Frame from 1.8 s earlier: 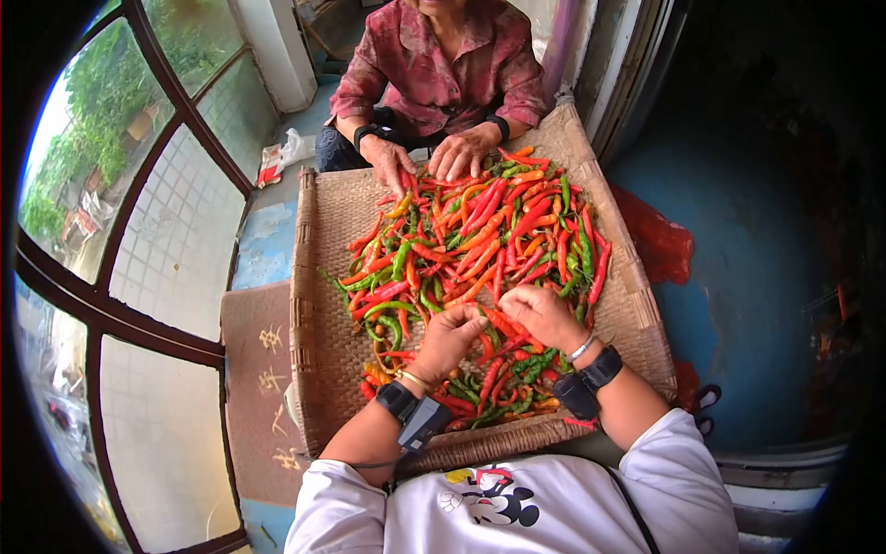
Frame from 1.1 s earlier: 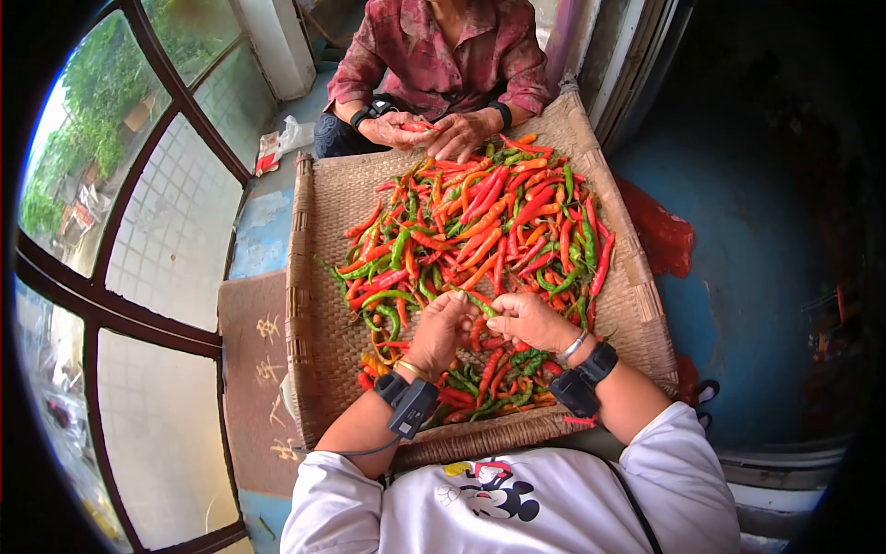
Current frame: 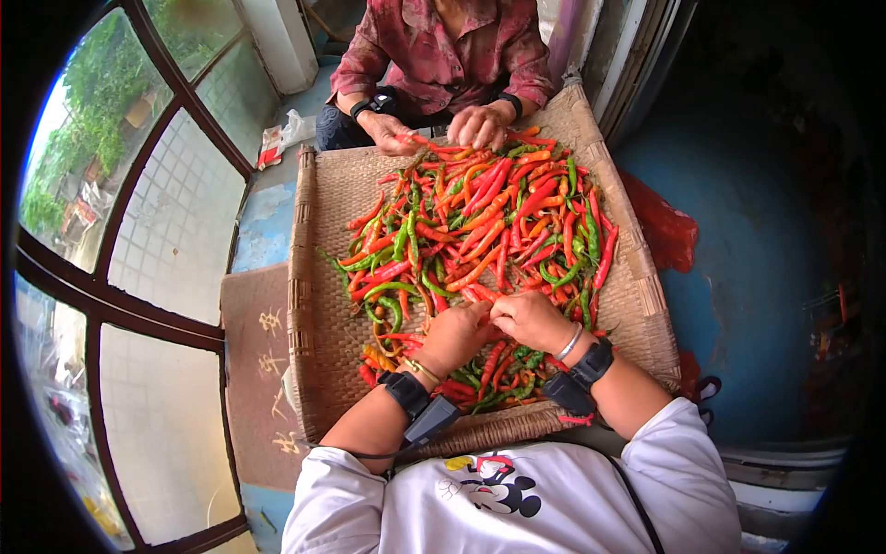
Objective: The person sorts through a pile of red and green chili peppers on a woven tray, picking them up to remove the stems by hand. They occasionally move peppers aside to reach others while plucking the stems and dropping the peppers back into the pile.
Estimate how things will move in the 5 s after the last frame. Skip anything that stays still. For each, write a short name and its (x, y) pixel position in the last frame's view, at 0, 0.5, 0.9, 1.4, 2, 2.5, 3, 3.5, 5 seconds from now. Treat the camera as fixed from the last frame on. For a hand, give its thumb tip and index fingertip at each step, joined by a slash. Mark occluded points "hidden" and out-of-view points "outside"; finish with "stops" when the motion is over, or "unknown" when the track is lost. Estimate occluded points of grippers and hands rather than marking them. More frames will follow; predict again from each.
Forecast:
red chili pepper: hidden hidden hidden hidden hidden (501, 340) (481, 303) hidden hidden
left hand: (489, 329)/(491, 310) (496, 313)/(492, 311) (503, 319)/(505, 324) (501, 344)/(502, 327) (510, 362)/(504, 345) (496, 324)/(497, 320) (467, 288)/(471, 292) (420, 259)/(433, 257) (513, 331)/(501, 294)
right hand: (495, 320)/(499, 316) (495, 308)/(496, 301) (511, 278)/(503, 285) (507, 285)/(501, 287) (500, 298)/(499, 297) (508, 296)/(507, 291) (490, 319)/(490, 312) (526, 321)/(527, 311) (517, 297)/(533, 297)

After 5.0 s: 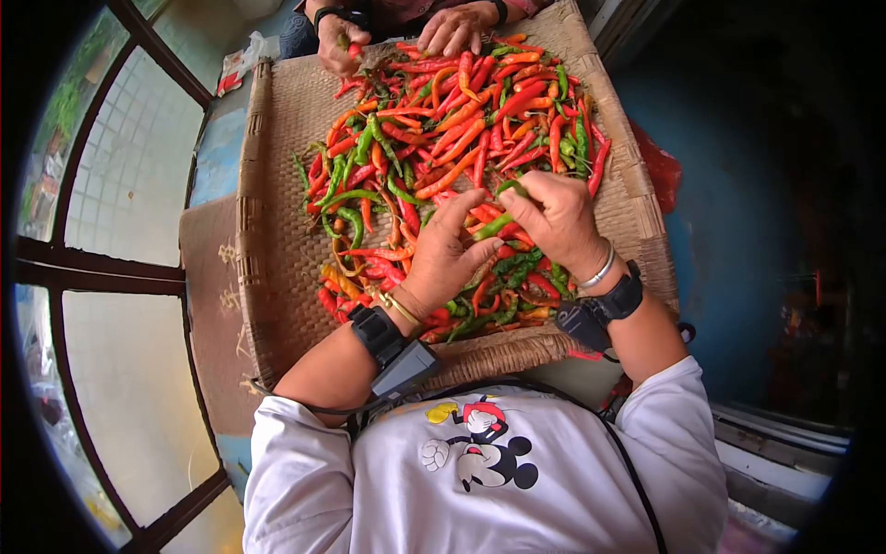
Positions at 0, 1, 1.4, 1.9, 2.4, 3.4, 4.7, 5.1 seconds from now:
small green chili pepper: hidden (524, 178) (488, 196) (491, 220) hidden hidden hidden hidden
left hand: (496, 241)/(482, 197) (466, 208)/(474, 204) (487, 231)/(472, 192) (488, 228)/(492, 232) (415, 176)/(421, 169) (478, 218)/(483, 226) (488, 283)/(491, 259) (482, 283)/(482, 266)
right hand: (505, 196)/(523, 198) (537, 183)/(540, 182) (496, 208)/(496, 194) (496, 202)/(487, 205) (522, 188)/(522, 175) (489, 234)/(495, 221) (545, 267)/(546, 246) (536, 265)/(548, 252)

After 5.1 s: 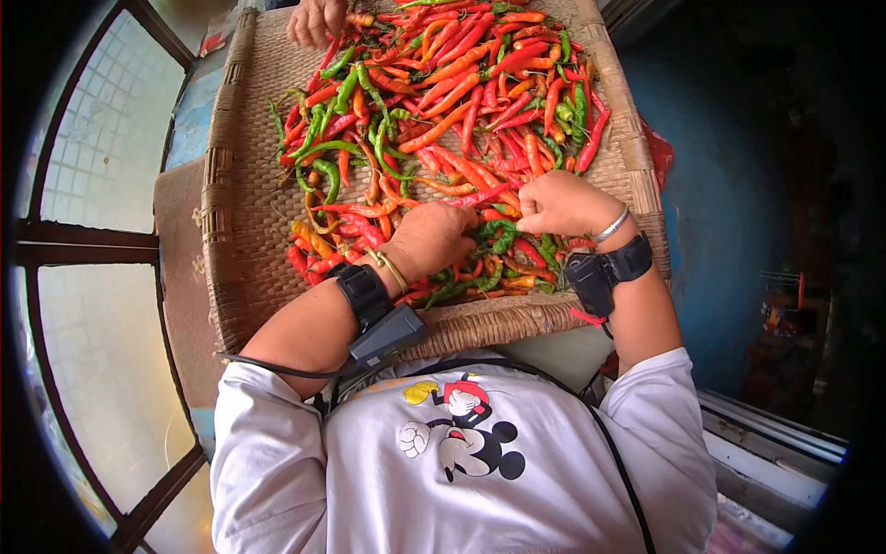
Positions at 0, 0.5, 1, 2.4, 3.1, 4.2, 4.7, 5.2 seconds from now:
dark green wrinkled chili pepper: (496, 229) (510, 180) (446, 133) stops
slender green chili pepper: hidden hidden hidden (499, 192) (375, 95) hidden hidden hidden
left hand: (467, 247)/(467, 228) (489, 210)/(488, 210) (470, 186)/(474, 193) (504, 233)/(504, 229) (476, 194)/(477, 183) (374, 102)/(389, 106) (469, 224)/(469, 206) (455, 212)/(456, 201)
right hand: (527, 230)/(540, 217) (524, 147)/(523, 162) (525, 188)/(544, 185) (495, 159)/(488, 149) (507, 215)/(510, 205) (492, 173)/(497, 172) (496, 201)/(500, 188) (497, 188)/(501, 175)

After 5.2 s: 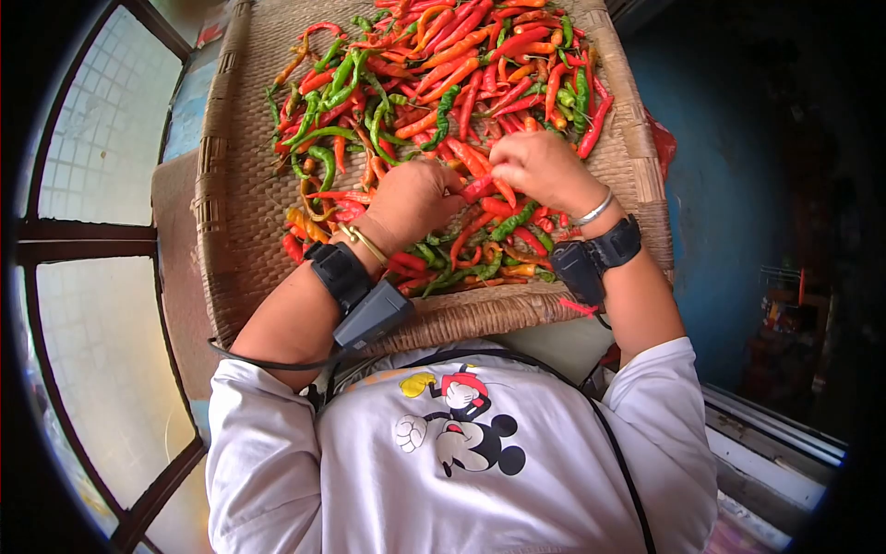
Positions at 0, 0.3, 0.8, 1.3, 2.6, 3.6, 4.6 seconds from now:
long red chili pepper: (476, 188) (410, 67) hidden hidden hidden hidden hidden
thin orange chili pepper: (441, 175) (441, 175) (452, 180) (451, 157) hidden hidden hidden
left hand: (453, 198)/(454, 187) (414, 103)/(419, 101) (452, 192)/(450, 178) (455, 177)/(452, 158) (448, 158)/(450, 153) (454, 155)/(462, 158) (468, 198)/(468, 194)
right hand: (496, 174)/(500, 161) (500, 149)/(503, 137) (465, 198)/(468, 179) (457, 138)/(461, 142) (454, 148)/(464, 148) (496, 201)/(498, 192) (486, 231)/(486, 216)

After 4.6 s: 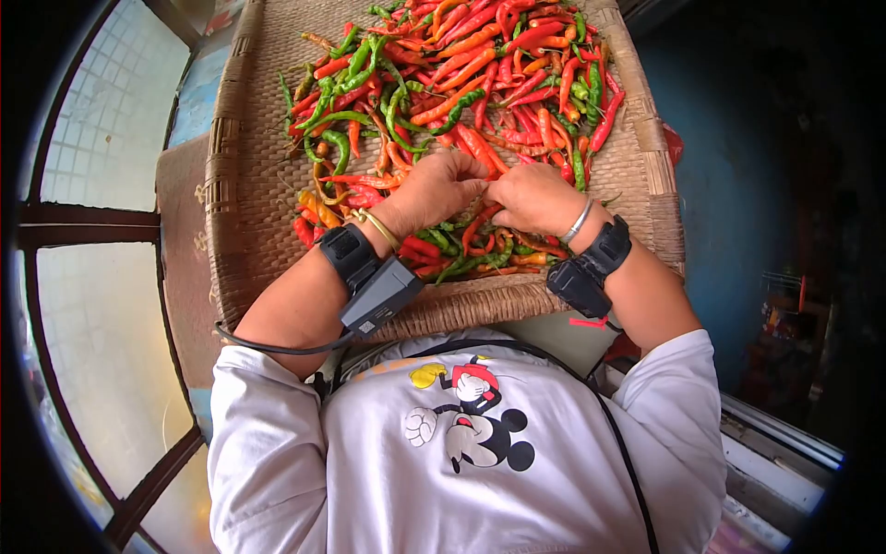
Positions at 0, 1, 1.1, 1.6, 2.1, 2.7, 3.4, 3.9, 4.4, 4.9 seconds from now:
orange chili pepper: hidden (467, 141) (471, 134) (354, 24) hidden hidden hidden hidden hidden hidden
bright red chili pepper: hidden hidden hidden hidden (486, 178) (400, 8) hidden hidden hidden hidden
olive green chili pepper: hidden hidden hidden hidden hidden hidden hidden (497, 195) (377, 34) (343, 58)
left hand: (483, 185)/(483, 181) (449, 116)/(472, 132) (450, 112)/(471, 125) (389, 74)/(401, 83) (471, 195)/(471, 182) (352, 35)/(383, 34) (482, 172)/(482, 174) (495, 175)/(489, 182) (338, 49)/(369, 48) (503, 245)/(509, 226)
right hand: (500, 219)/(500, 204) (481, 154)/(487, 161) (484, 145)/(490, 157) (481, 174)/(488, 159) (491, 182)/(497, 173) (499, 134)/(507, 108) (487, 169)/(491, 167) (480, 154)/(487, 162) (497, 130)/(497, 141) (502, 126)/(501, 127)

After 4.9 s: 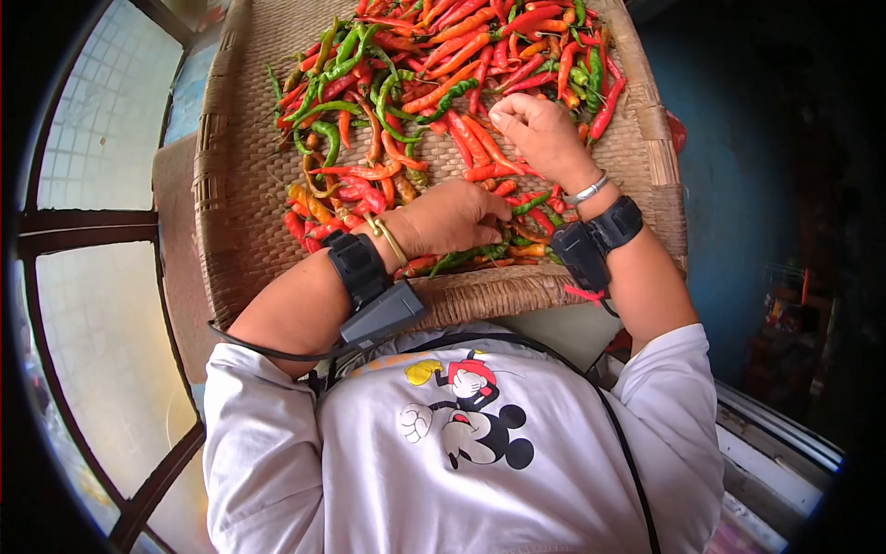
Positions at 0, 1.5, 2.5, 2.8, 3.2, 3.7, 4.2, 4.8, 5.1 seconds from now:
bumpy green chili pepper: (526, 206) (465, 95) (399, 39) (399, 39) (399, 39) (399, 39) (399, 39) hidden hidden
long orange chili pepper: (439, 91) (439, 91) (439, 91) (439, 91) (439, 91) (439, 91) (439, 91) (457, 96) (480, 108)
left hand: (499, 237)/(506, 217) (463, 133)/(463, 134) (412, 88)/(420, 85) (468, 172)/(467, 160) (372, 86)/(368, 64) (411, 130)/(411, 102) (405, 127)/(405, 111) (425, 124)/(417, 115) (461, 149)/(450, 140)
right hand: (496, 113)/(496, 114) (483, 127)/(489, 119) (477, 158)/(479, 144) (489, 141)/(500, 132) (483, 150)/(491, 142) (480, 154)/(490, 144) (485, 152)/(489, 143) (481, 143)/(491, 145) (486, 117)/(480, 147)

